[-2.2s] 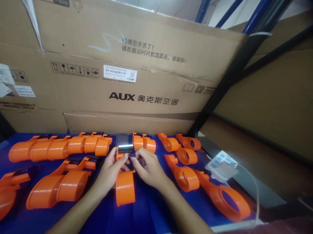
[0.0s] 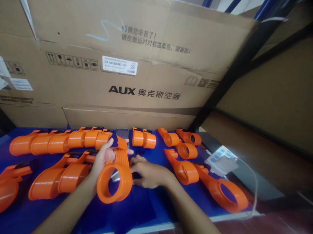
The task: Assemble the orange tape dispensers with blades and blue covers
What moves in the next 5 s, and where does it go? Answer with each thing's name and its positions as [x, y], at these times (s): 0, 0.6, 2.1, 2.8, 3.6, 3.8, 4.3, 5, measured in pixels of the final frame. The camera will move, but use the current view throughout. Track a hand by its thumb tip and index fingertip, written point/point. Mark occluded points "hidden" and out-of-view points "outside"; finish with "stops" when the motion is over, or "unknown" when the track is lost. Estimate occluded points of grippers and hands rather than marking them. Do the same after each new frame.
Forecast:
orange tape dispenser: [116, 175] [121, 191] [136, 163] [121, 151] [136, 158] [132, 169] [138, 140] [163, 133]
blue plastic cover: [115, 141] [131, 156] [136, 147] [134, 153] [140, 145] [133, 147] [127, 132] hidden
left hand: [113, 137]/[127, 139] [130, 149]/[140, 155] [127, 149]/[125, 139] unknown
right hand: [134, 183]/[129, 182] [141, 155]/[142, 154] [137, 153]/[134, 140] [131, 163]/[133, 140] [140, 153]/[135, 138] [144, 148]/[132, 141] [145, 147]/[149, 134] [162, 132]/[172, 131]

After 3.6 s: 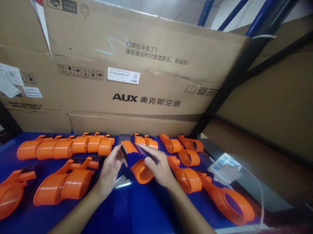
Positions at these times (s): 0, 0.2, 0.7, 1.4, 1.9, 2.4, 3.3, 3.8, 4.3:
orange tape dispenser: [138, 164] [134, 176] [140, 146] [165, 139] [163, 144] stops
orange tape dispenser: [187, 177] [187, 177] [187, 177] [187, 177] [187, 177] [177, 188] [106, 162] [110, 165] [119, 174]
blue plastic cover: [142, 151] [135, 153] [130, 138] hidden hidden hidden hidden hidden hidden
left hand: [120, 157]/[126, 144] [122, 152]/[125, 149] [113, 142]/[123, 144] [128, 151]/[131, 153] [131, 153]/[133, 154] [133, 156]/[136, 157] [110, 141]/[119, 147] [112, 142]/[121, 152] [121, 147]/[132, 151]
right hand: [143, 159]/[138, 144] [146, 154]/[134, 147] [147, 153]/[150, 140] [163, 139]/[173, 137] [168, 142]/[175, 137] [178, 174]/[178, 168] [134, 159]/[131, 158] [128, 177]/[126, 175] [136, 157]/[136, 154]

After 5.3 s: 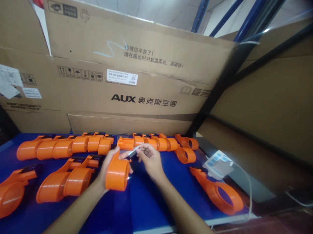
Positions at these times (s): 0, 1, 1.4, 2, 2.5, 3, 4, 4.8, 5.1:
orange tape dispenser: [118, 169] [126, 173] [124, 172] [130, 176] [109, 160] [106, 158] [127, 181] [125, 175] [124, 175]
silver metal blade: [134, 152] [142, 144] [141, 144] [135, 144] [114, 133] [108, 131] hidden hidden hidden
glossy black blade guard: hidden hidden hidden hidden hidden [123, 161] [133, 150] [125, 145] [124, 144]
left hand: [119, 145]/[133, 153] [127, 148]/[133, 150] [126, 147]/[131, 154] [130, 151]/[131, 154] [108, 139]/[117, 149] [104, 138]/[111, 144] [132, 159]/[132, 153] [128, 152]/[126, 150] [127, 150]/[125, 150]
right hand: [137, 149]/[139, 147] [147, 144]/[149, 145] [146, 144]/[148, 146] [142, 150]/[141, 147] [130, 163]/[123, 155] [125, 167]/[121, 163] [138, 155]/[135, 146] [141, 159]/[140, 157] [137, 159]/[140, 158]

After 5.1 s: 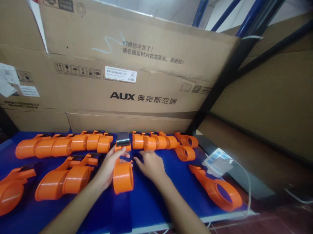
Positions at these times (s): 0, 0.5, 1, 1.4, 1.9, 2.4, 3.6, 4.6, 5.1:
orange tape dispenser: [123, 172] [122, 173] [126, 179] [126, 180] [125, 180] [126, 188] [125, 181] [132, 167] [135, 164]
blue plastic cover: hidden [136, 154] [138, 152] [134, 155] [136, 158] [137, 157] [119, 147] [135, 149] [136, 149]
glossy black blade guard: [123, 142] [122, 143] [128, 148] [128, 148] [127, 147] [132, 151] hidden [118, 146] [118, 147]
left hand: [126, 148]/[124, 148] [126, 148]/[124, 146] [131, 152]/[130, 151] [131, 152]/[129, 151] [131, 153]/[128, 153] [138, 161]/[139, 151] [119, 147]/[128, 143] [122, 149]/[122, 141] [125, 151]/[122, 140]
right hand: [137, 157]/[139, 156] [136, 154]/[135, 155] [138, 152]/[139, 158] [136, 154]/[139, 160] [137, 157]/[139, 157] [140, 149]/[139, 146] [141, 163]/[144, 168] [137, 153]/[137, 147] [136, 153]/[136, 145]

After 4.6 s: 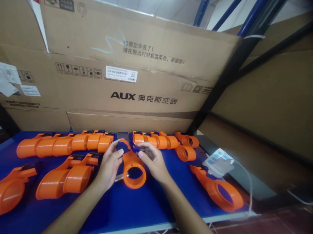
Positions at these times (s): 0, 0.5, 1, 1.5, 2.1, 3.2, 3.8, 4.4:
orange tape dispenser: [161, 140] [161, 140] [161, 140] [161, 140] [161, 140] [151, 160] [173, 172] [175, 172]
orange tape dispenser: [133, 167] [136, 164] [120, 151] [119, 152] [138, 163] [151, 160] [173, 173] [175, 172]
blue plastic cover: [135, 148] [137, 149] [133, 156] [133, 158] [133, 149] [141, 153] hidden hidden
glossy black blade guard: [119, 146] [118, 146] hidden hidden [123, 147] [133, 150] hidden hidden
left hand: [123, 149]/[122, 140] [126, 151]/[122, 139] [127, 151]/[122, 139] [127, 151]/[119, 143] [125, 150]/[126, 141] [131, 149]/[130, 151] [129, 149]/[130, 149] [132, 152]/[133, 154]
right hand: [138, 152]/[137, 146] [137, 153]/[136, 145] [129, 165]/[133, 143] [129, 166]/[132, 144] [141, 152]/[135, 150] [158, 159]/[158, 147] [176, 166]/[180, 162] [170, 138]/[173, 134]

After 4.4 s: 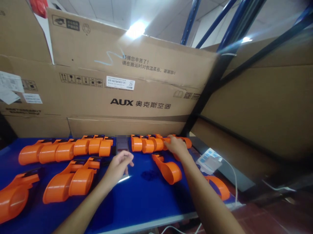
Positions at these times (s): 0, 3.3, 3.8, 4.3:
orange tape dispenser: [166, 143] hidden hidden [125, 170]
silver metal blade: [123, 179] [138, 146] [138, 144] [134, 142]
right hand: [166, 140]/[168, 137] [140, 144]/[139, 145] [139, 145]/[138, 147] [142, 143]/[139, 139]

